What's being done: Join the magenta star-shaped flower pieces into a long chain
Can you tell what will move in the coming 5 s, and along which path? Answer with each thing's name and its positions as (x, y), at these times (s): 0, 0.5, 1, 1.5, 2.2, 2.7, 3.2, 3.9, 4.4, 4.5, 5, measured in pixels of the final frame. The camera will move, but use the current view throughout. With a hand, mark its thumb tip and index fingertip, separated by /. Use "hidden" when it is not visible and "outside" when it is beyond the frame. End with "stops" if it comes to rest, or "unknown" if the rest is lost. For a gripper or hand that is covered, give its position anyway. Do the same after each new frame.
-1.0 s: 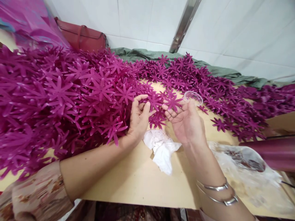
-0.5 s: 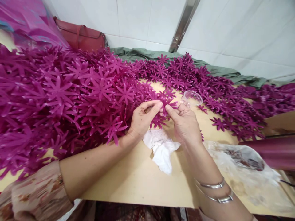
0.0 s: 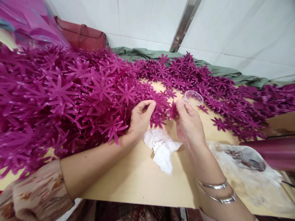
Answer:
bunch of magenta flower pieces: (173, 110) (177, 107) (175, 105) (164, 104) (173, 103) (167, 107) (164, 107) (175, 106) (167, 100) (165, 102) (181, 109)
left hand: (155, 103)/(155, 105) (158, 104)/(157, 103) (154, 104)/(151, 96) (163, 106)/(157, 100) (150, 102)/(151, 100) (152, 99)/(153, 98) (161, 106)/(158, 107) (156, 102)/(156, 99) (161, 104)/(159, 101) (160, 105)/(159, 104) (154, 104)/(154, 94)
right hand: (177, 98)/(175, 109) (170, 103)/(171, 97) (173, 106)/(174, 98) (167, 106)/(165, 109) (188, 95)/(177, 103) (166, 108)/(171, 101) (166, 105)/(173, 102) (175, 102)/(174, 104) (172, 101)/(176, 115) (169, 102)/(174, 116) (174, 103)/(174, 98)

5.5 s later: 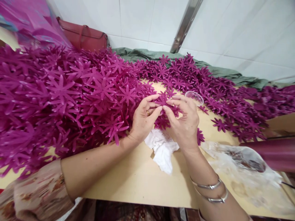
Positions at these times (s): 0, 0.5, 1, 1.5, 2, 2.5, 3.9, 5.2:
bunch of magenta flower pieces: (164, 102) (179, 108) (177, 104) (163, 102) (176, 108) (178, 102) (178, 101) (176, 105)
left hand: (164, 107)/(159, 97) (158, 104)/(153, 99) (153, 102)/(148, 98) (162, 108)/(156, 99) (158, 106)/(153, 100) (153, 106)/(156, 102) (160, 107)/(155, 102) (156, 101)/(159, 94)
right hand: (167, 106)/(168, 103) (179, 101)/(178, 104) (180, 100)/(176, 101) (166, 106)/(167, 102) (174, 103)/(175, 104) (181, 99)/(179, 100) (175, 101)/(174, 105) (174, 101)/(173, 107)

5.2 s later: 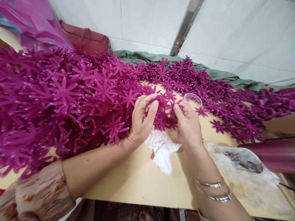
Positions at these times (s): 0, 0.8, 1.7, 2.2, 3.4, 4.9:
bunch of magenta flower pieces: (175, 106) (162, 103) (177, 103) (163, 104) (176, 104) (168, 104)
left hand: (156, 102)/(159, 96) (162, 108)/(157, 99) (154, 105)/(149, 97) (164, 109)/(159, 100) (155, 104)/(157, 102) (161, 106)/(161, 103)
right hand: (174, 103)/(172, 109) (167, 107)/(168, 104) (186, 99)/(177, 104) (167, 108)/(168, 104) (181, 101)/(177, 103) (169, 105)/(168, 108)

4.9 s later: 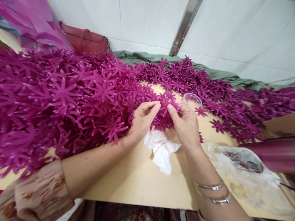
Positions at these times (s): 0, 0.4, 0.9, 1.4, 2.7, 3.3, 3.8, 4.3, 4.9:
bunch of magenta flower pieces: (167, 104) (170, 109) (181, 111) (163, 104) (162, 105) (163, 109) (166, 111) (176, 111) (163, 110)
left hand: (160, 106)/(160, 103) (160, 108)/(157, 107) (154, 104)/(154, 99) (164, 108)/(158, 102) (161, 106)/(156, 106) (164, 107)/(161, 107) (162, 106)/(160, 108) (158, 102)/(154, 105) (163, 106)/(160, 108)
right hand: (168, 105)/(167, 108) (172, 103)/(173, 113) (174, 104)/(175, 100) (167, 108)/(166, 110) (168, 107)/(170, 101) (166, 108)/(165, 107) (169, 106)/(170, 110) (169, 106)/(170, 102) (165, 108)/(166, 111)

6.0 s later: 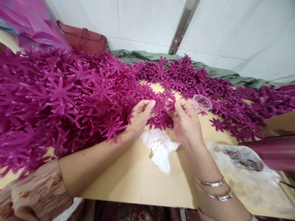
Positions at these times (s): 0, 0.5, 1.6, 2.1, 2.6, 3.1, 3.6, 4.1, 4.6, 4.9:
bunch of magenta flower pieces: (171, 106) (176, 103) (162, 104) (162, 105) (155, 112) (171, 102) (166, 104) (172, 109) (174, 108) (175, 108)
left hand: (157, 100)/(153, 106) (150, 97)/(146, 102) (164, 109)/(158, 105) (165, 109)/(160, 107) (156, 99)/(152, 104) (150, 100)/(147, 95) (163, 105)/(161, 106) (159, 104)/(153, 111) (152, 100)/(156, 96) (155, 103)/(150, 93)
right hand: (175, 101)/(174, 106) (174, 103)/(172, 101) (166, 106)/(166, 109) (167, 106)/(166, 108) (158, 114)/(155, 116) (176, 100)/(176, 104) (164, 106)/(169, 109) (177, 99)/(176, 112) unknown

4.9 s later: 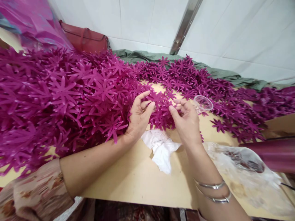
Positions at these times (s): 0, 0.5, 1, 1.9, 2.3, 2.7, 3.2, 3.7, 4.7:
bunch of magenta flower pieces: (176, 109) (164, 107) (165, 106) (163, 108) (178, 107) (162, 107) (166, 106) (173, 107) (173, 111)
left hand: (156, 103)/(151, 93) (165, 106)/(159, 104) (164, 106)/(159, 106) (165, 109)/(158, 110) (163, 104)/(156, 107) (165, 105)/(159, 111) (168, 110)/(164, 104) (162, 104)/(156, 107) (174, 120)/(170, 109)
right hand: (170, 106)/(173, 102) (166, 107)/(165, 107) (166, 107)/(172, 101) (167, 108)/(164, 107) (182, 104)/(176, 102) (165, 106)/(165, 104) (169, 103)/(171, 114) (178, 100)/(178, 110) (177, 100)/(175, 105)

